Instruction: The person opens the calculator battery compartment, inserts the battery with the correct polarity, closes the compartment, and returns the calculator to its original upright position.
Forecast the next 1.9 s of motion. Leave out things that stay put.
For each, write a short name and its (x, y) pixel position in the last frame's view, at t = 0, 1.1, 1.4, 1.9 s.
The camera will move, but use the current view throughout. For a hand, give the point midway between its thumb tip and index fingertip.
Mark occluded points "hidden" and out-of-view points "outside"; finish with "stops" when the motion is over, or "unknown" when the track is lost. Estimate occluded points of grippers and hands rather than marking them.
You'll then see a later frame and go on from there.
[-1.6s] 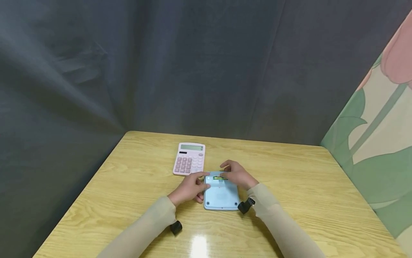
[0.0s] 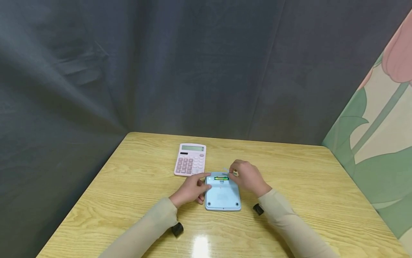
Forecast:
light blue battery cover: (228, 174) (221, 178) stops
right hand: (234, 175) (225, 183) stops

